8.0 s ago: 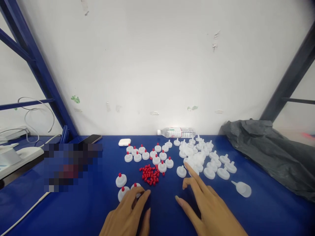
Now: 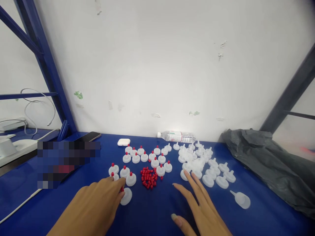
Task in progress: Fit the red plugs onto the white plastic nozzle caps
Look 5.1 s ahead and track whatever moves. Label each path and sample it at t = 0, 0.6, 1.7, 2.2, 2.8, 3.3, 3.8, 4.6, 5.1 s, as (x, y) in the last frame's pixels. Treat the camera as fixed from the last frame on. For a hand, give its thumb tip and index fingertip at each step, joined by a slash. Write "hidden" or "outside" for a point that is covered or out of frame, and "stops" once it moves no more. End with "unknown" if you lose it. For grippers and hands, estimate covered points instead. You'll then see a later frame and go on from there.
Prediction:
white nozzle cap: (125, 195) hidden hidden (124, 189) stops
white nozzle cap: (186, 174) (186, 174) (170, 212) (169, 208) (168, 204) (167, 202) (168, 206) (183, 216) (194, 224)
small red plug: hidden hidden hidden (169, 202) (166, 199) (163, 197) (167, 200) (174, 206) hidden
left hand: (117, 187)/(121, 192) (130, 188)/(139, 184) (148, 188)/(154, 191) (165, 201)/(171, 204) (164, 199)/(171, 204) (165, 199)/(170, 206) (164, 201)/(170, 208) (174, 209)/(174, 213) (184, 220)/outside
right hand: (178, 213)/(175, 185) (178, 212)/(176, 185) (175, 226)/(165, 212) unknown

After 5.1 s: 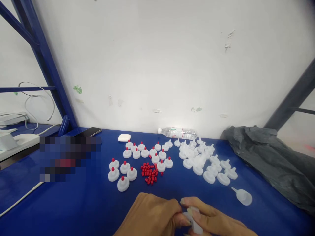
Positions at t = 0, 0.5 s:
white nozzle cap: (194, 220) (135, 199)
left hand: (184, 215)/(174, 235) (128, 194)/(135, 200)

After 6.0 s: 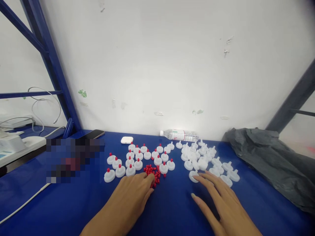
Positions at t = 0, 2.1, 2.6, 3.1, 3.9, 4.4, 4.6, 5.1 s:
white nozzle cap: (194, 176) hidden (197, 218) (160, 200) hidden hidden hidden hidden
white nozzle cap: hidden hidden hidden hidden (203, 162) (178, 193) (178, 196) (180, 211)
left hand: (149, 187)/(151, 190) (178, 208)/(184, 207) (177, 215)/(181, 218) (152, 194)/(151, 207) (140, 185)/(146, 183) (145, 182)/(149, 186) (151, 185)/(157, 188) (163, 185)/(169, 186)

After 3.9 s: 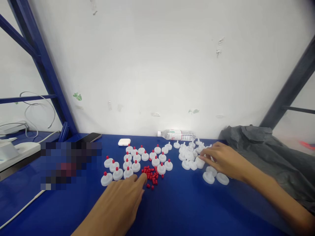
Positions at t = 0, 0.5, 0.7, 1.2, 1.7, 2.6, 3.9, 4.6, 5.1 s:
white nozzle cap: (200, 161) (176, 194) (176, 196) (178, 212) (173, 193) (177, 192) (179, 174) (173, 157) (173, 157)
small red plug: hidden hidden hidden (163, 185) (167, 190) (171, 199) (178, 172) (174, 152) (174, 152)
left hand: (137, 187)/(144, 185) (142, 184)/(147, 188) (149, 187)/(155, 189) (160, 187)/(166, 187) (162, 190)/(171, 192) (166, 199)/(172, 194) (154, 190)/(161, 180) (146, 190)/(151, 192) (147, 188)/(152, 193)
right hand: (201, 156)/(203, 159) (180, 191)/(178, 190) (172, 205)/(169, 190) (176, 230)/(173, 198) (173, 204)/(167, 189) (177, 199)/(171, 183) (179, 181)/(175, 173) (184, 152)/(184, 153) (191, 172)/(192, 165)

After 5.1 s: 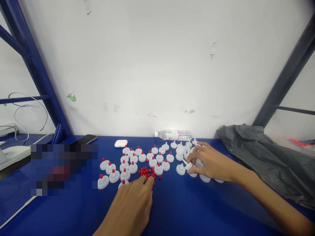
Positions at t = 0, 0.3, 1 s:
white nozzle cap: (189, 166) (189, 164) (180, 157)
left hand: (145, 189)/(149, 194) (144, 190)/(150, 194) (151, 186)/(160, 185)
right hand: (188, 172)/(189, 165) (188, 168)/(186, 163) (183, 163)/(179, 156)

